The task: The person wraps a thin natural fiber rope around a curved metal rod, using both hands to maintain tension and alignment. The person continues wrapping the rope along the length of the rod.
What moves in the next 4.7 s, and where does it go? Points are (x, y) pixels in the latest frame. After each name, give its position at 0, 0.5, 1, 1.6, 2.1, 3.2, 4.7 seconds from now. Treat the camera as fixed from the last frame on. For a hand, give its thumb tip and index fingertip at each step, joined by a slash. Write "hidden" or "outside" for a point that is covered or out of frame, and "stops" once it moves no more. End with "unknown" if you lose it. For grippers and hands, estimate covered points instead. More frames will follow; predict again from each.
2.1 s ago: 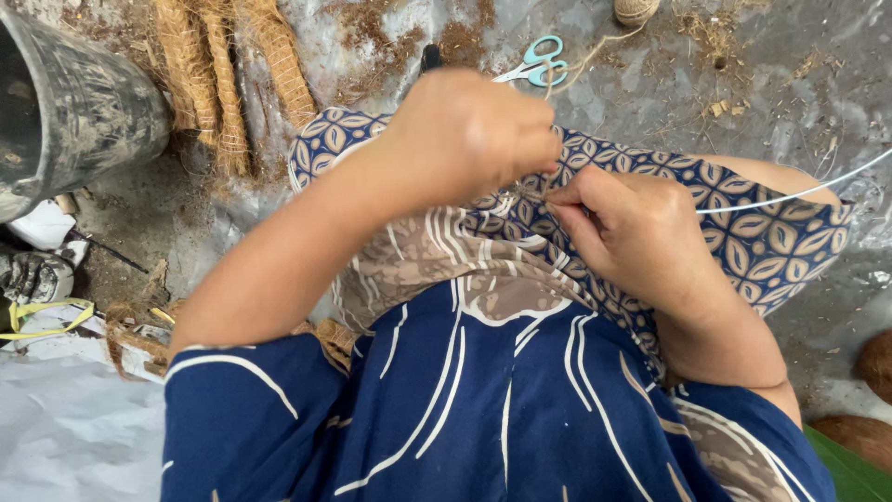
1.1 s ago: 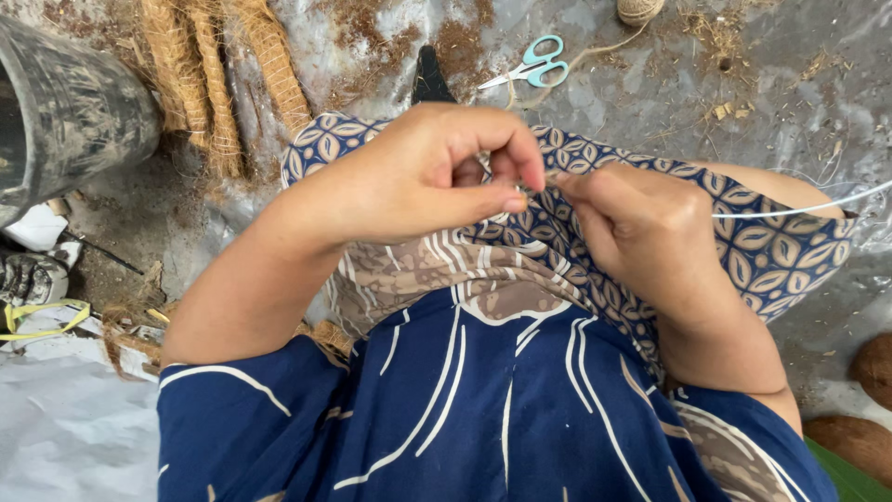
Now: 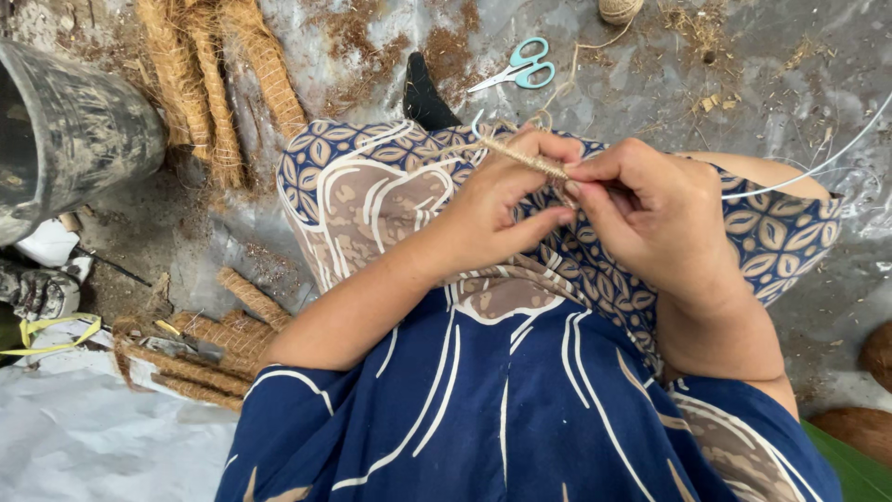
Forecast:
curved white metal rod: (728, 197) (733, 194) (734, 196) (714, 198) (716, 210) stops
thin jute rope strand: (546, 167) (545, 161) (548, 162) (536, 174) (545, 192) (558, 182) (546, 187)
left hand: (566, 217)/(580, 181) (552, 181)/(569, 178) (525, 198)/(555, 187) (538, 210)/(544, 204) (522, 215)/(509, 214) (579, 163)/(555, 125) (548, 240)/(556, 224)
right hand: (577, 181)/(584, 171) (583, 172)/(589, 165) (583, 172)/(588, 163) (565, 188)/(574, 169) (561, 201)/(566, 193) (562, 207)/(570, 203) (568, 193)/(582, 188)

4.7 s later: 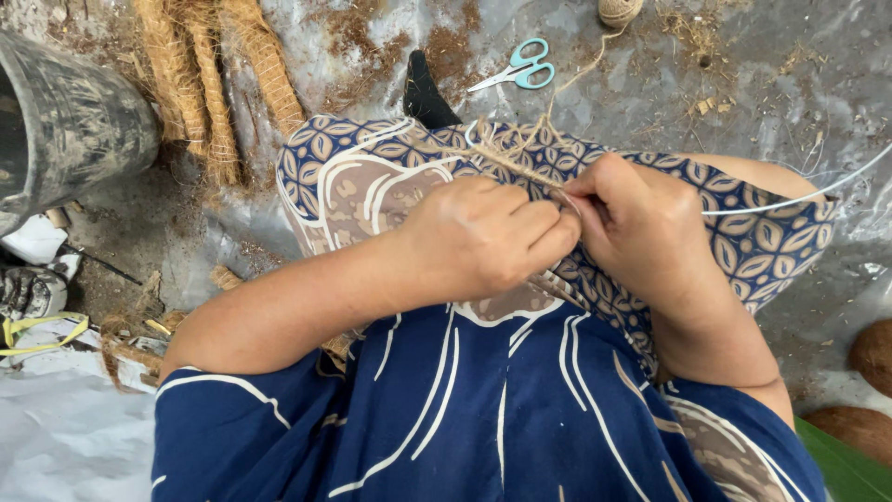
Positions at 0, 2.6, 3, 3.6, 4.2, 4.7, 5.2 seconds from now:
curved white metal rod: (709, 213) (874, 195) outside (743, 184) (726, 186) (712, 180) (699, 171)
thin jute rope strand: (546, 185) (450, 66) (655, 136) (550, 153) (533, 148) (526, 141) (525, 159)
left hand: (547, 239)/(556, 223) outside (396, 63)/outside (547, 162)/(558, 151) (543, 158)/(543, 146) (525, 151)/(528, 137) (527, 153)/(521, 146)
right hand: (566, 193)/(581, 188) (691, 183)/(704, 176) (707, 169)/(721, 171) (566, 166)/(585, 165) (547, 176)/(556, 153) (528, 202)/(578, 124) (526, 189)/(521, 188)

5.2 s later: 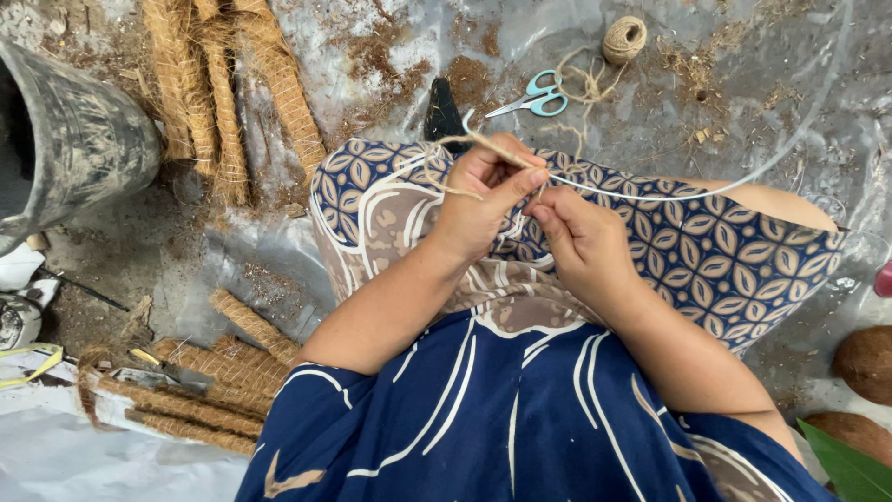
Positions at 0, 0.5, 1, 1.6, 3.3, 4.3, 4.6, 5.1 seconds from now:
curved white metal rod: (704, 194) (714, 184) (684, 182) (618, 170) (570, 142) (675, 148) (653, 147) (695, 147)
ball of jute twine: (624, 39) (624, 39) (624, 39) (624, 39) (686, 31) (633, 87) stops
thin jute rope strand: (537, 181) (546, 184) (538, 191) (542, 168) (548, 88) (534, 145) (537, 173) (554, 175)
left hand: (539, 176)/(533, 169) (536, 198)/(534, 187) (539, 206)/(530, 189) (453, 144)/(442, 131) (441, 134)/(429, 122) (516, 163)/(509, 152) (534, 171)/(525, 159) (546, 187)/(540, 179)
right hand: (538, 210)/(532, 209) (563, 174)/(569, 170) (551, 181)/(553, 179) (628, 208)/(622, 191) (646, 66)/(654, 28) (542, 167)/(555, 124) (542, 205)/(560, 214) (580, 156)/(586, 168)

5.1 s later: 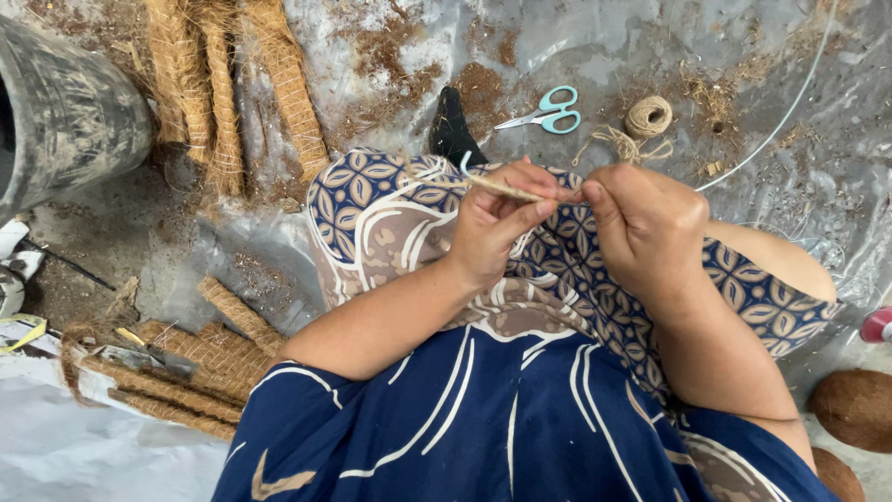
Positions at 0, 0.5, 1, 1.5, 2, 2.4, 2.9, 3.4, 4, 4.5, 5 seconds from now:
curved white metal rod: (702, 187) (671, 198) (577, 172) (552, 155) (593, 170) (597, 172) (647, 173) (627, 166) (666, 187) (585, 176) (537, 167)
ball of jute twine: (647, 117) (647, 117) (647, 117) (633, 115) (638, 95) (643, 78) (647, 85) stops
thin jute rope strand: (557, 197) (536, 195) (557, 151) (525, 128) (590, 119) (543, 118) (515, 140) (530, 182) (533, 182) (568, 139) (545, 103)
left hand: (548, 206)/(543, 198) (549, 208)/(539, 196) (421, 151)/(407, 138) (424, 127)/(409, 119) (473, 151)/(460, 140) (464, 153)/(453, 142) (490, 166)/(478, 152) (522, 167)/(509, 151) (540, 200)/(526, 179) (446, 151)/(431, 140) (385, 128)/(367, 118)
right hand: (585, 183)/(590, 195) (544, 169)/(551, 173) (700, 169)/(695, 161) (619, 128)/(636, 80) (772, 31)/(780, 34) (640, 109)/(665, 30) (531, 184)/(574, 99) (542, 205)/(543, 217) (537, 144)/(549, 148) (701, 145)/(697, 143) (740, 90)/(744, 89)

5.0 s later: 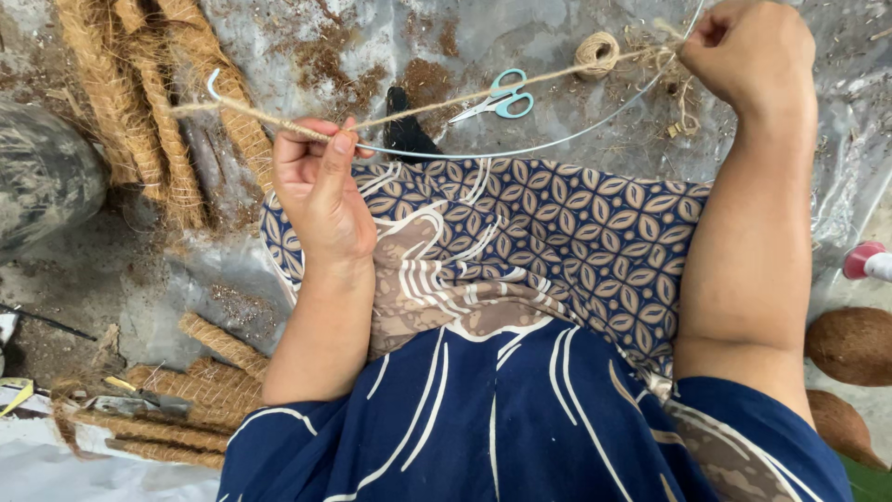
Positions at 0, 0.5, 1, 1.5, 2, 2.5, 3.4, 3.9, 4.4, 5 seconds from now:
curved white metal rod: (502, 153) (476, 141) (484, 141) (562, 152) (607, 143) (640, 147) (659, 170) (672, 175) (663, 178) (656, 180)
ball of jute twine: (596, 54) (597, 55) (708, 33) (577, 57) (585, 56) stops
thin jute rope strand: (502, 88) (455, 77) (512, 84) (489, 112) (472, 140) (486, 154) (513, 196) (502, 194) (504, 193) (500, 204)
left hand: (342, 137)/(322, 130) (333, 127)/(312, 122) (350, 123)/(333, 119) (443, 158)/(428, 143) (471, 165)/(470, 131) (478, 172)/(475, 163) (502, 194)/(481, 205) (491, 220)/(469, 239) (537, 228)/(513, 227) (503, 240)/(493, 235)
right hand: (695, 46)/(699, 45) (583, 86)/outside (712, 42)/(723, 19) (593, 68)/(582, 15) (488, 176)/(492, 160) (516, 162)/(528, 160) (532, 199)/(539, 193) (552, 207)/(560, 203) (539, 197)/(551, 195) (533, 196)/(548, 199)

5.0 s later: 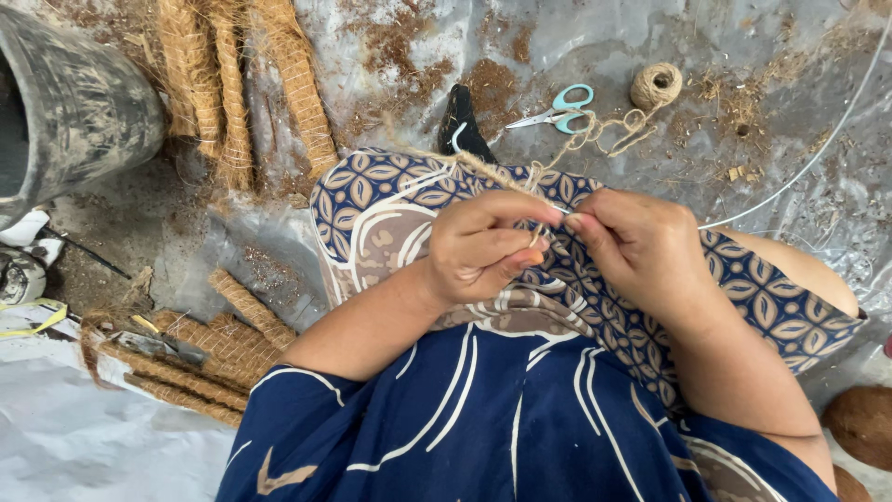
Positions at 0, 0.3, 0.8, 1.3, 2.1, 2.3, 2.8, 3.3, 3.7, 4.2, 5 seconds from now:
curved white metal rod: (705, 226) (701, 236) (692, 240) (693, 222) (714, 236) (733, 243) (770, 238) (793, 237) (762, 232) (743, 224) (752, 255)
thin jute rope strand: (541, 223) (530, 201) (518, 197) (541, 196) (587, 181) (545, 177) (537, 159) (591, 147) (606, 185) (530, 169) (557, 189)
left hand: (539, 260)/(527, 251) (513, 233)/(505, 242) (488, 202)/(487, 225) (557, 250)/(532, 247) (551, 201)/(535, 198) (526, 167)/(523, 148) (495, 138)/(483, 124) (578, 121)/(555, 130) (596, 222)/(556, 221) (477, 167)/(449, 185) (554, 154)/(545, 153)
right hand: (574, 218)/(588, 223) (570, 222)/(587, 230) (556, 224)/(571, 229) (569, 199)/(559, 176) (577, 205)/(566, 191) (582, 218)/(567, 202) (607, 207)/(592, 197) (635, 193)/(623, 176) (630, 176)/(623, 163) (602, 181)/(607, 173) (594, 231)/(595, 225)

